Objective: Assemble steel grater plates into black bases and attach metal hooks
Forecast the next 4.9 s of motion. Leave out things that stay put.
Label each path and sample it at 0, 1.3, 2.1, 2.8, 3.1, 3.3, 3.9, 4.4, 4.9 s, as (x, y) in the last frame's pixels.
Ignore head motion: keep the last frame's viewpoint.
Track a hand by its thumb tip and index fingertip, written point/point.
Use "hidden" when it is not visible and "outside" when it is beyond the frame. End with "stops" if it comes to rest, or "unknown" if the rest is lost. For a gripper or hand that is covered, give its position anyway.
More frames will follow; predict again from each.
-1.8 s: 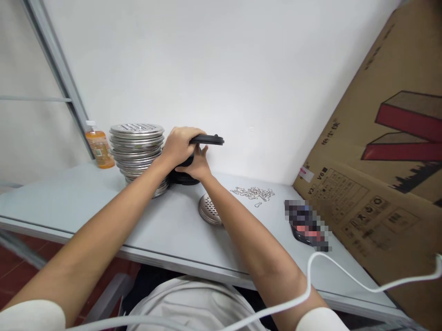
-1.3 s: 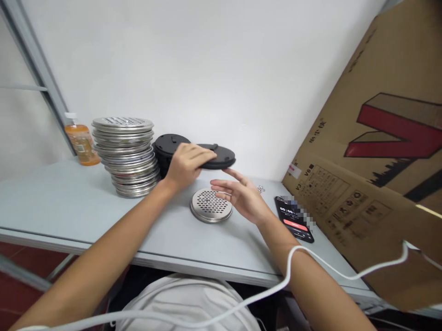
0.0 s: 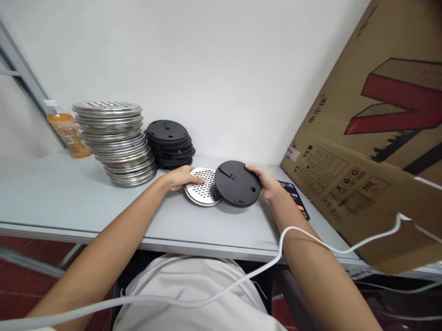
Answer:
black round plastic base: (238, 183) (243, 175) (231, 170) (221, 168) stops
perforated steel grater plate: (204, 186) (200, 169) (206, 170) (211, 168) (210, 171) (211, 172) (210, 171) (212, 171) (212, 167)
left hand: (207, 183)/(206, 178) (191, 160)/(195, 160) (195, 163)/(201, 163) (201, 159)/(204, 158) (203, 159)/(204, 160) (204, 157)/(205, 157) (204, 156)/(204, 154) (204, 156)/(203, 155) (200, 156)/(205, 149)
right hand: (244, 168)/(240, 171) (251, 183)/(255, 172) (244, 179)/(237, 178) (222, 183)/(234, 149) (232, 177)/(229, 157) (234, 172)/(229, 163) (237, 160)/(219, 163) (235, 162)/(219, 163) (234, 163)/(226, 162)

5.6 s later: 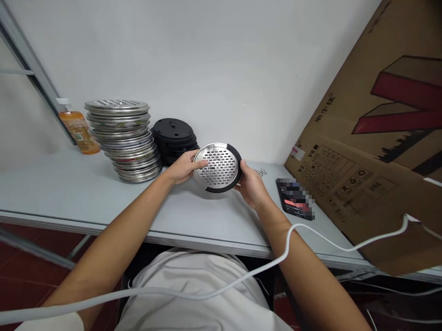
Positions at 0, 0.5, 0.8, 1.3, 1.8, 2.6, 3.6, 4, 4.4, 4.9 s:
black round plastic base: (220, 169) (221, 174) (221, 173) (218, 177) (222, 184) (212, 188) (211, 192) (209, 197) (205, 200) (207, 189)
perforated steel grater plate: (216, 167) (216, 171) (217, 170) (217, 172) (221, 190) hidden hidden hidden hidden hidden
black round plastic base with clip: (172, 128) (172, 128) (172, 128) (172, 128) (172, 128) (180, 153) stops
left hand: (210, 162)/(214, 154) (211, 165)/(215, 155) (211, 165)/(216, 155) (211, 182)/(217, 167) (207, 205)/(228, 181) (201, 164)/(203, 156) (217, 187)/(223, 179) (215, 191)/(217, 180) (214, 201)/(221, 188) (224, 194)/(213, 178)
right hand: (240, 158)/(230, 164) (231, 165)/(228, 165) (232, 166)/(228, 164) (227, 186)/(236, 181) (238, 191)/(229, 183) (225, 209)/(220, 182) (222, 203)/(222, 196) (235, 193)/(230, 187) (260, 165)/(260, 168) (259, 173)/(258, 173)

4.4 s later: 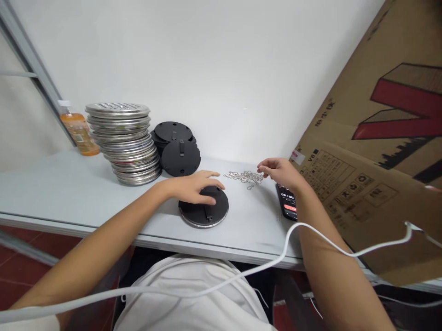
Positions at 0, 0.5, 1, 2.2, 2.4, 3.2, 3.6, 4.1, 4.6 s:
black round plastic base: (204, 205) (206, 194) stops
small metal hook: hidden hidden hidden hidden hidden hidden hidden (241, 186) (239, 176)
left hand: (212, 206)/(220, 192) (223, 199)/(212, 182) (214, 177)/(214, 178) (219, 165)/(218, 163) (219, 164)/(217, 161) (218, 165)/(216, 162) (217, 164)/(210, 159) (216, 165)/(209, 163) (217, 166)/(211, 164)
right hand: (260, 170)/(259, 172) (259, 178)/(258, 177) (260, 174)/(258, 176) (258, 184)/(249, 183) (258, 189)/(251, 186) (247, 191)/(245, 192) (247, 192)/(245, 195) (242, 190)/(244, 190) (238, 177)/(243, 180)

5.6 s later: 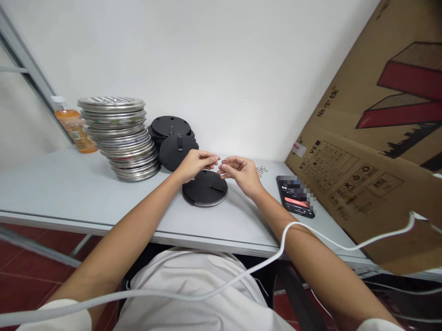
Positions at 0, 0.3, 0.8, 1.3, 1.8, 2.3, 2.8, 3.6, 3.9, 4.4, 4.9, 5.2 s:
small metal hook: (220, 165) (219, 164) (221, 166) (222, 164) (226, 159) (224, 160) (224, 162) (221, 165) (221, 163) (222, 165) (225, 162) (226, 162)
left hand: (219, 159)/(219, 160) (220, 161)/(218, 167) (220, 168)/(215, 176) (221, 165)/(219, 169) (223, 160)/(214, 173) (226, 159)/(220, 173) (224, 162)/(210, 171) (221, 166)/(209, 171) (221, 165)/(210, 170) (223, 166)/(210, 170) (226, 165)/(211, 171) (222, 162)/(220, 170)

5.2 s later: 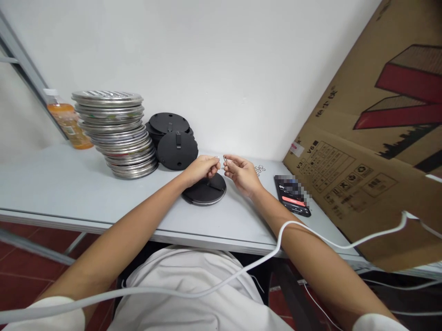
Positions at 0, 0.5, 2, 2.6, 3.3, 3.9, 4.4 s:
left hand: (221, 160)/(219, 169) (220, 163)/(217, 161) (216, 158)/(209, 168) (216, 168)/(207, 173) stops
right hand: (226, 161)/(225, 158) (219, 167)/(221, 166) (220, 165)/(220, 172) (222, 169)/(226, 179) (220, 170)/(216, 171) (223, 170)/(214, 172) (220, 166)/(219, 166)

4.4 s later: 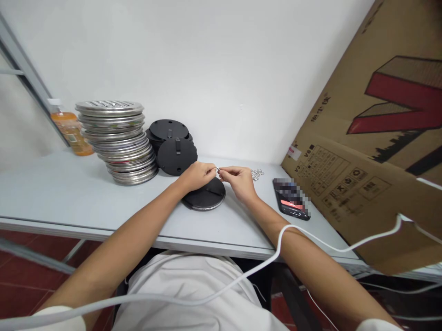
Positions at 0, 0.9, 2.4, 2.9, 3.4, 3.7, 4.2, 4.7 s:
left hand: (214, 171)/(208, 178) (215, 172)/(209, 180) (220, 167)/(218, 170) (220, 167)/(213, 175) (221, 168)/(211, 175) (219, 169)/(210, 175) (218, 171)/(209, 176) (221, 170)/(213, 177)
right hand: (219, 171)/(218, 170) (221, 174)/(222, 177) (223, 176)/(225, 178) (223, 168)/(218, 171) (220, 170)/(218, 180) (219, 172)/(218, 183) (218, 174)/(217, 184) (219, 174)/(217, 180)

